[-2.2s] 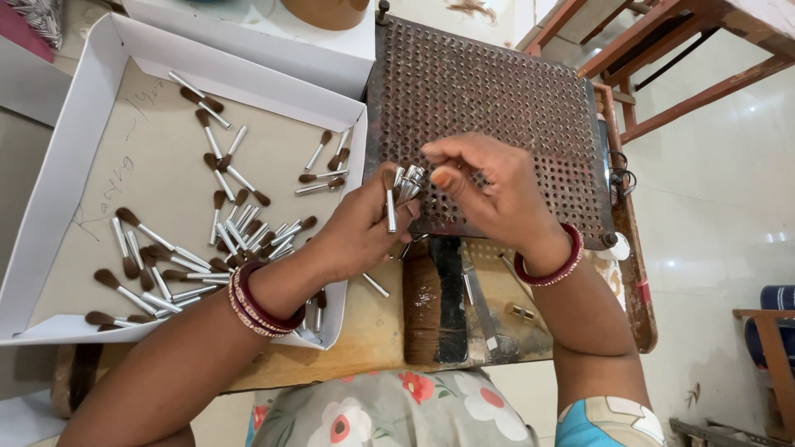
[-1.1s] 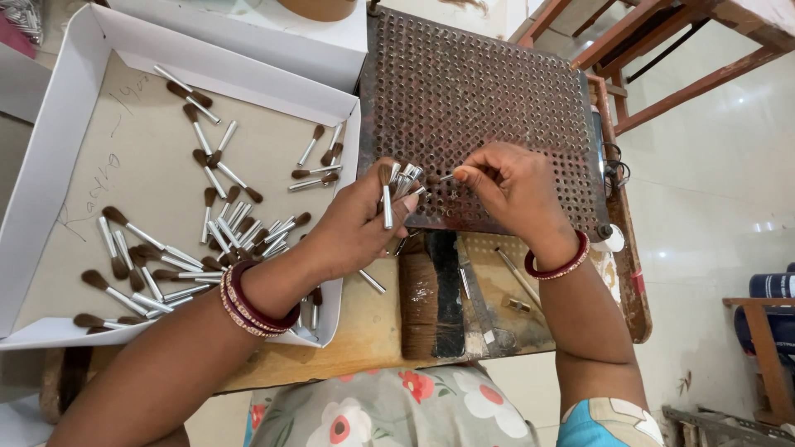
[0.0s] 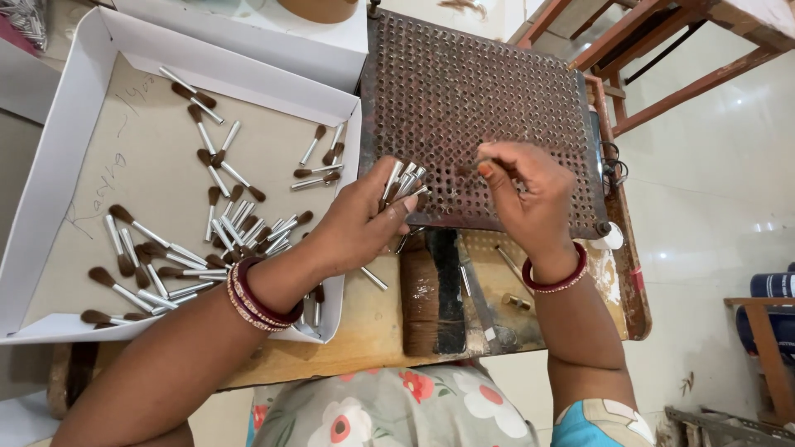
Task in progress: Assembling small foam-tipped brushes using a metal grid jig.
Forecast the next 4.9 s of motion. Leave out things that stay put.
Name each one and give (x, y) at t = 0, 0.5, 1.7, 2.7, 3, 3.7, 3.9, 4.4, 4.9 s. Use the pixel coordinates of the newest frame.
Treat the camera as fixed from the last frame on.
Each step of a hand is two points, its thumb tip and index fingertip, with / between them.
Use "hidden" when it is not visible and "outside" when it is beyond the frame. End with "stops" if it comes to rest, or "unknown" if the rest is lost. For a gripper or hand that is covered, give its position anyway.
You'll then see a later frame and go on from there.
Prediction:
small brown-tipped silver brush: (476, 163) (452, 171) hidden hidden hidden hidden hidden hidden hidden
small brown-tipped silver brush: hidden hidden hidden hidden (421, 203) (472, 205) (482, 178) (461, 173) hidden
right hand: (483, 162)/(481, 152) (467, 163)/(472, 163) (473, 173)/(475, 171) (441, 198)/(436, 182) (445, 190)/(444, 190) (480, 214)/(487, 208) (489, 191)/(497, 192) (475, 169)/(479, 164) (438, 155)/(458, 151)

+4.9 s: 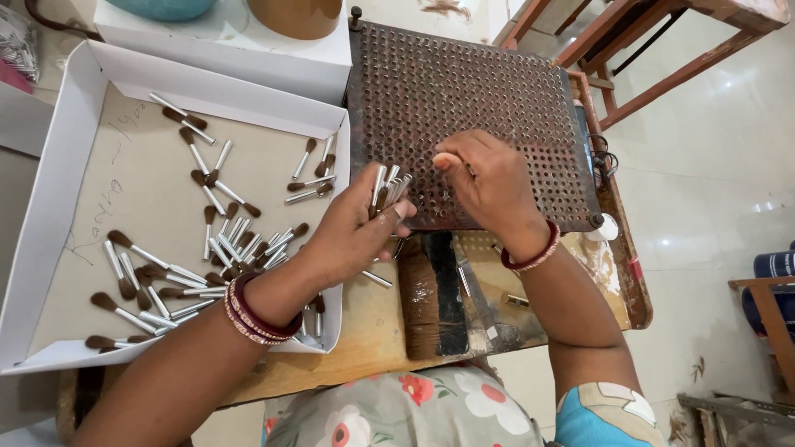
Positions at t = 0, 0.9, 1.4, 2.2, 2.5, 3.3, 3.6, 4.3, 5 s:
bunch of small silver brushes: (389, 190) (381, 185) (389, 190) (397, 206) (384, 189) (391, 196) (384, 192) (371, 178) (397, 217)
small brown-tipped silver brush: hidden hidden hidden hidden hidden (411, 203) (430, 193) (434, 199) hidden
left hand: (403, 206)/(400, 189) (405, 200)/(399, 187) (408, 205)/(404, 191) (417, 226)/(418, 207) (404, 202)/(400, 189) (410, 211)/(407, 196) (408, 209)/(404, 199) (393, 183)/(390, 171) (416, 232)/(423, 211)
right hand: (430, 157)/(449, 152) (451, 186)/(452, 181) (421, 175)/(444, 174) (481, 172)/(475, 161) (468, 179)/(466, 172) (441, 180)/(444, 173) (450, 191)/(444, 183) (442, 191)/(455, 188) (407, 206)/(404, 187)

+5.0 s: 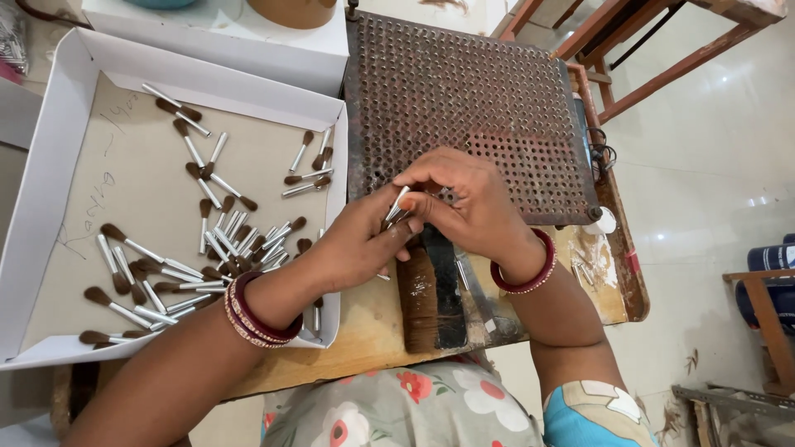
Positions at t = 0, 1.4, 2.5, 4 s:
left hand: (414, 227)/(420, 206) (417, 219)/(412, 206) (422, 238)/(411, 219) (410, 211)/(411, 161)
right hand: (405, 200)/(402, 182) (407, 199)/(419, 181) (445, 207)/(449, 196) (444, 197)/(438, 191)

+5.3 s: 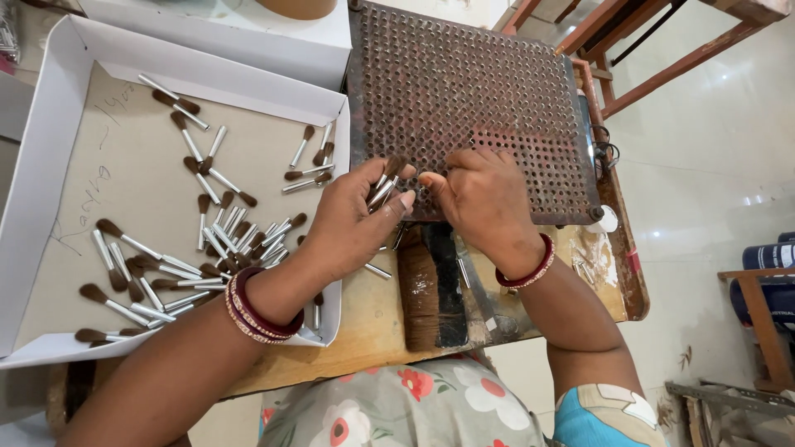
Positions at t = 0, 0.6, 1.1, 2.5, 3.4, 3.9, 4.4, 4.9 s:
bunch of small silver brushes: (384, 186) (395, 214) (387, 183) (391, 204) (394, 189) (388, 209) (380, 205) (377, 201)
small brown-tipped silver brush: hidden (407, 210) (469, 179) hidden hidden hidden hidden hidden
small brown-tipped silver brush: hidden hidden hidden (403, 197) (466, 184) hidden hidden hidden
left hand: (408, 197)/(409, 175) (422, 231)/(424, 166) (404, 190)/(413, 179) (424, 206)/(413, 216) (396, 176)/(404, 191) (378, 163)/(403, 184) (368, 156)/(401, 186) (372, 155)/(402, 198)
right hand: (423, 180)/(449, 187) (415, 217)/(415, 199) (482, 176)/(483, 165) (418, 219)/(421, 185) (480, 174)/(490, 175) (407, 222)/(416, 201) (398, 252)/(388, 238) (498, 173)/(497, 164)

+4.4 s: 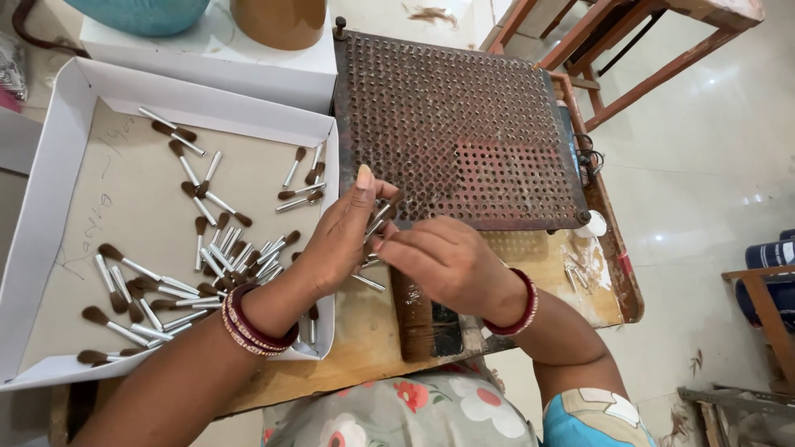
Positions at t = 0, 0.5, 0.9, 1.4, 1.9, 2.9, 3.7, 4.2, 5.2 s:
bunch of small silver brushes: (379, 220) (375, 216) (379, 215) (388, 198) (382, 233) (393, 261) (386, 247) hidden hidden
small brown-tipped silver brush: hidden hidden hidden hidden hidden (394, 277) (388, 263) (382, 263) (449, 206)
small brown-tipped silver brush: hidden hidden hidden hidden hidden (395, 243) (385, 227) stops
left hand: (365, 173)/(399, 200) (369, 173)/(401, 213) (378, 180)/(389, 227) (385, 203)/(396, 221) (364, 186)/(401, 201) (381, 222)/(415, 234) (364, 210)/(402, 216) (371, 222)/(398, 217) (375, 219)/(401, 220)
right hand: (397, 265)/(387, 251) (494, 185)/(492, 176) (487, 187)/(489, 184) (448, 181)/(473, 176) (404, 286)/(405, 265) (504, 196)/(508, 188) (454, 185)/(479, 181) (400, 287)/(398, 268) (466, 202)/(475, 200)

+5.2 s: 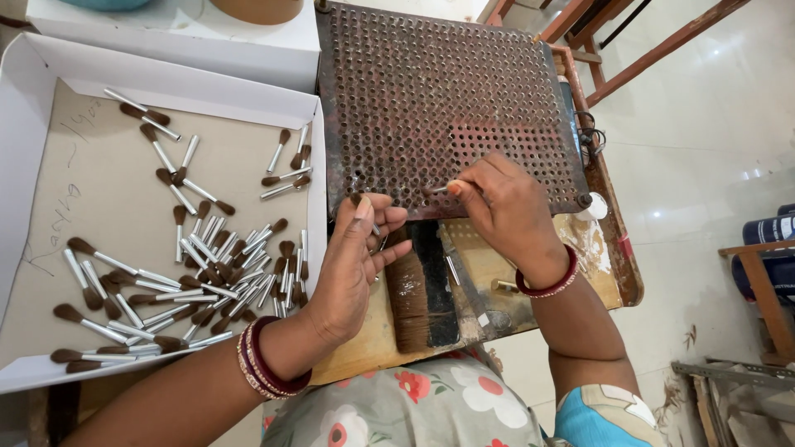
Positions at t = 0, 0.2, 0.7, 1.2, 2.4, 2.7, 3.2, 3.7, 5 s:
small brown-tipped silver brush: (369, 220) (373, 223) (426, 220) (443, 204) hidden hidden hidden hidden hidden
handful of small silver brushes: hidden hidden hidden hidden (183, 309) (183, 309) (177, 236) (245, 255) (471, 239)
left hand: (359, 207)/(387, 206) (361, 208)/(392, 207) (376, 233)/(408, 198) (362, 220)/(390, 197) (192, 317)/(179, 206) (180, 137)/(120, 97) (201, 162)/(163, 139) (253, 256)/(214, 209) (452, 249)/(447, 223)
right hand: (454, 184)/(463, 182) (424, 180)/(447, 176) (434, 224)/(442, 209) (460, 203)/(464, 194) (526, 247)/(528, 240) (524, 249)/(529, 244) (523, 247)/(529, 243) (523, 249)/(527, 248) (471, 227)/(459, 213)

